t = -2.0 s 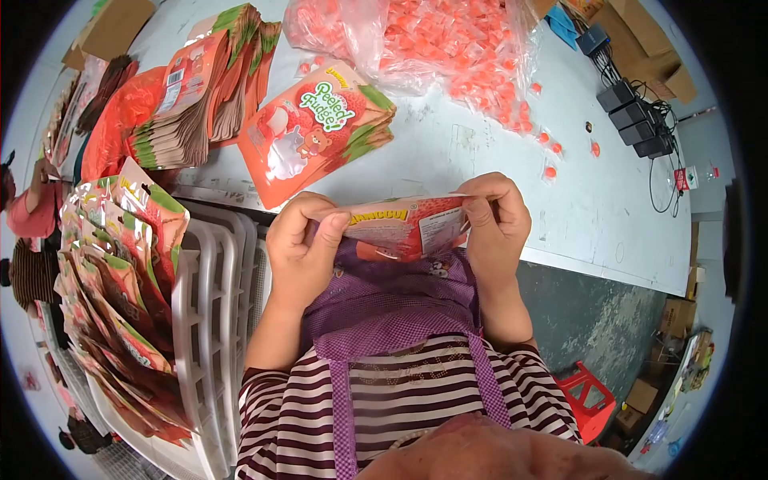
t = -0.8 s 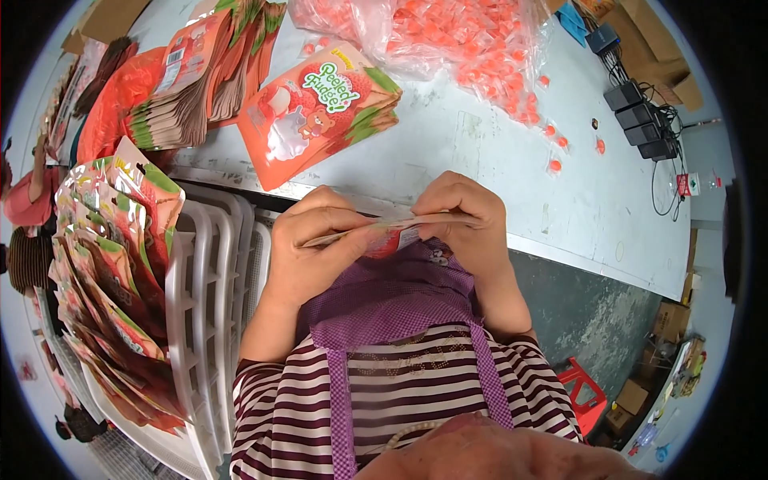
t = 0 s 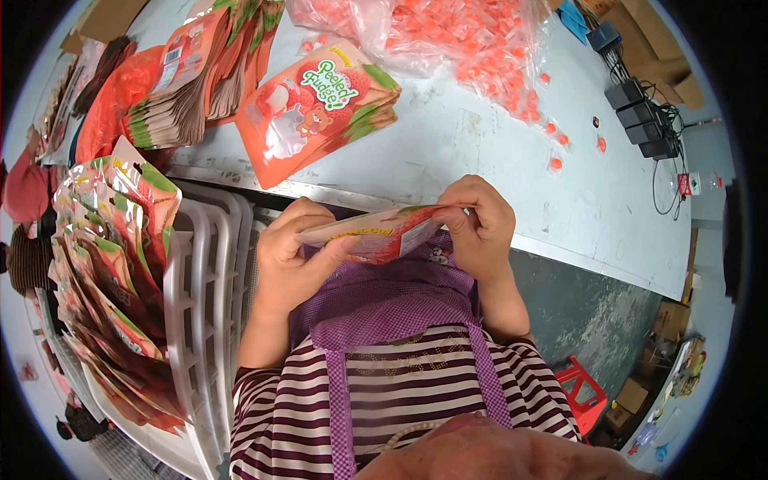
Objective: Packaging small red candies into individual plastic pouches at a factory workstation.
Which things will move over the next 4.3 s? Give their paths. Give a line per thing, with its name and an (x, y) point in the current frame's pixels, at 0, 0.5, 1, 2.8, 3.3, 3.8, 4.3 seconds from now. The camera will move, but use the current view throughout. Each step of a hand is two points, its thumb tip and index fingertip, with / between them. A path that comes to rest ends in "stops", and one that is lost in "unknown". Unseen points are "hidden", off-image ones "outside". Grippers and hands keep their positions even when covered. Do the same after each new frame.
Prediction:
red Peeled Fudge pouch: (378, 233) (384, 242) (386, 250) (47, 367) hidden hidden hidden
red Peeled Fudge pouch: (307, 108) (307, 108) (307, 108) (307, 108) (307, 108) (307, 108) (337, 134)
left hand: (351, 242)/(338, 226) (365, 259)/(362, 249) (372, 263)/(375, 251) (62, 370)/(54, 369) (76, 368)/(70, 366) (289, 340)/(283, 276) (337, 188)/(335, 155)
right hand: (431, 212)/(444, 205) (426, 235)/(420, 230) (418, 239)/(416, 236) (368, 215)/(358, 215) (370, 199)/(362, 192) (372, 155)/(374, 137) (399, 135)/(409, 117)

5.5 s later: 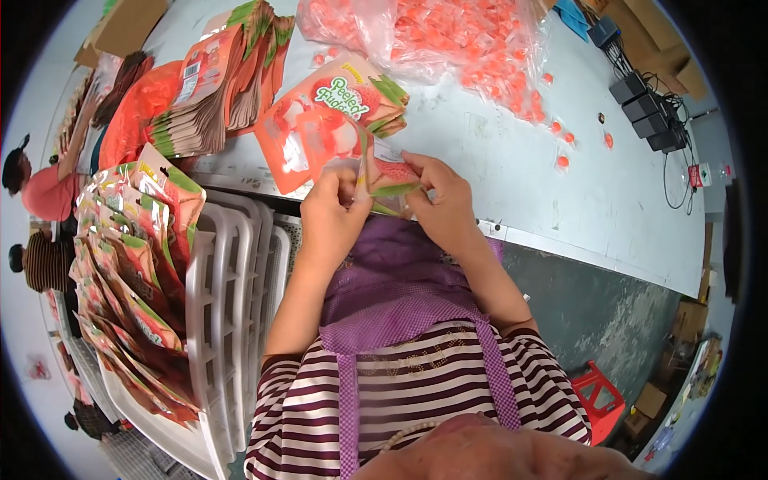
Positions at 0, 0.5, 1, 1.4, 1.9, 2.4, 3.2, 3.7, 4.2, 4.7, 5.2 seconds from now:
red Peeled Fudge pouch: (358, 166) (373, 187) (365, 191) (367, 192) (364, 194) (366, 194) (367, 194) stops
small wrapped red candy: (563, 161) (563, 161) (565, 162) (566, 164) (480, 197) stops
left hand: (365, 194)/(355, 180) (378, 223)/(382, 197) (368, 175)/(357, 176) (370, 174)/(357, 176) (365, 179)/(357, 176) (368, 178)/(361, 173) stops
right hand: (412, 186)/(417, 181) (413, 195)/(423, 194) (550, 143)/(571, 126) (544, 164)/(557, 146) (531, 131)/(538, 114) (513, 167)/(512, 149) (501, 171)/(500, 148) (531, 121)/(534, 109) (477, 162)/(479, 134) (488, 144)/(489, 126) (516, 117)/(515, 96)

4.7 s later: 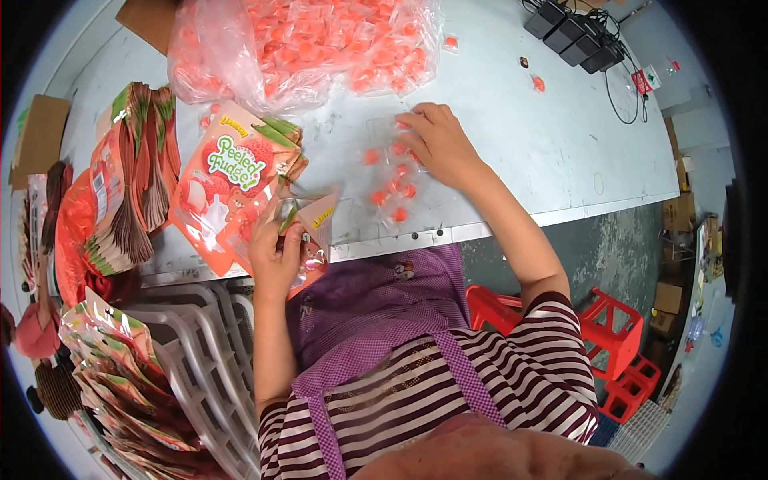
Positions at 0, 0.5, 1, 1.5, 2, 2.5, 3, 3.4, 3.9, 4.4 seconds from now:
right hand: (405, 141)/(400, 120) (429, 97)/(420, 74) (427, 106)/(426, 77) (436, 109)/(438, 97) (395, 109)/(395, 79) (418, 131)/(406, 116) (368, 107)/(361, 91) (385, 116)/(379, 102) (394, 117)/(382, 105) (386, 97)/(379, 81)

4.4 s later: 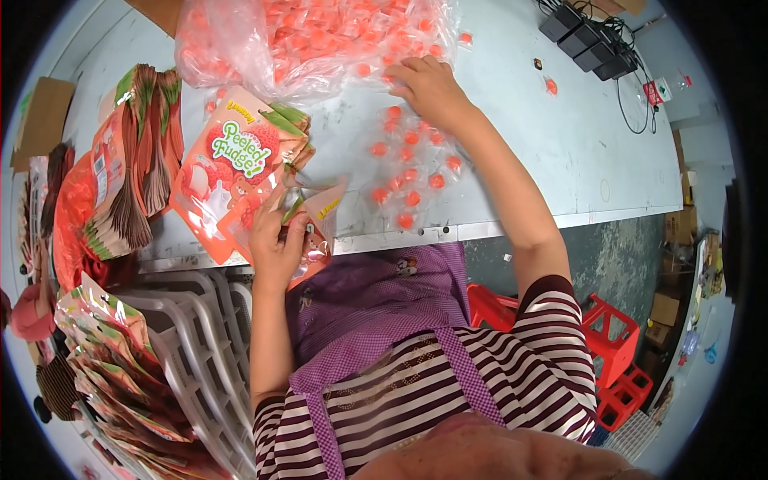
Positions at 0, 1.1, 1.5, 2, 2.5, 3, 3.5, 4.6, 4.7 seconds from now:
red Peeled Fudge pouch: (308, 234) (309, 236) (308, 232) (303, 230) (301, 227) (308, 226) (265, 208) (298, 199) (300, 197)
handful of wrapped red candies: (409, 163) (390, 175) (384, 174) (377, 169) (373, 167) (374, 164) (372, 163) (389, 112) (383, 113)
left hand: (302, 216)/(293, 209) (303, 216)/(295, 207) (298, 216)/(286, 209) (301, 220)/(284, 212) (299, 219)/(285, 212) (315, 222)/(300, 212) (309, 218)/(298, 210) (348, 185)/(348, 175) (348, 185)/(348, 176)
right hand: (397, 90)/(391, 72) (391, 195)/(368, 140) (370, 195)/(350, 148) (355, 196)/(338, 142) (347, 193)/(327, 139) (355, 185)/(347, 144) (352, 168)/(357, 150) (391, 65)/(375, 88) (404, 67)/(379, 84)

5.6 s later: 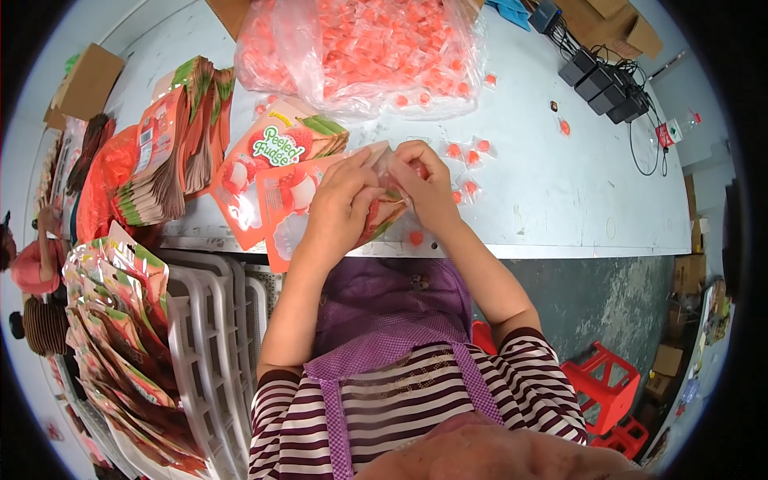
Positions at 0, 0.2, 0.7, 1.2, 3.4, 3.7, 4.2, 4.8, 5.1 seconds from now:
red Peeled Fudge pouch: (326, 206) (326, 211) (329, 213) (322, 225) (364, 215) (364, 216) (364, 226) (371, 269) (373, 297)
handful of wrapped red candies: (406, 174) (403, 173) (365, 186) (369, 212) hidden hidden hidden hidden hidden
left hand: (370, 191)/(371, 184) (372, 195)/(374, 189) (355, 201)/(354, 194) (346, 226)/(346, 222) (387, 220)/(393, 212) (387, 222)/(394, 216) (384, 220)/(385, 215) (391, 260)/(391, 262) (386, 294)/(387, 297)
right hand: (391, 170)/(394, 167) (389, 167)/(393, 159) (385, 194)/(381, 183) (376, 249)/(372, 204) (444, 172)/(447, 179) (422, 195)/(417, 194) (422, 178)/(410, 164) (393, 323)/(381, 282) (410, 310)/(388, 295)

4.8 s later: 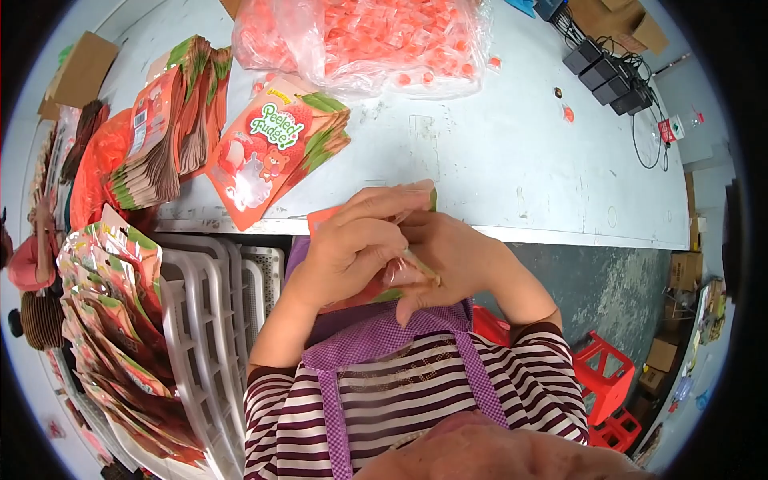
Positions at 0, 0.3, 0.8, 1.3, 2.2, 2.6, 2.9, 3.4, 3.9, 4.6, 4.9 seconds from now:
red Peeled Fudge pouch: (374, 250) (376, 279) (376, 281) (351, 248) (351, 253) (355, 255) (354, 265) (353, 278) (352, 288) (345, 297) (346, 313)
left hand: (395, 240)/(395, 243) (390, 276)/(391, 279) (377, 311)/(389, 258) (333, 274)/(328, 229) (323, 266)/(314, 252) (330, 267)/(324, 249) (337, 278)/(330, 259) (342, 291)/(333, 273) (346, 296)/(334, 286) (320, 320)/(299, 316) (323, 342)/(329, 306)
right hand: (396, 307)/(384, 264) (414, 293)/(390, 277) (413, 294)/(392, 277) (362, 280)/(344, 249) (386, 241)/(398, 228) (395, 228)/(404, 224) (378, 273)/(383, 242) (372, 280)/(378, 266) (367, 290)/(361, 277) (385, 270)/(385, 266) (387, 282)/(385, 277)

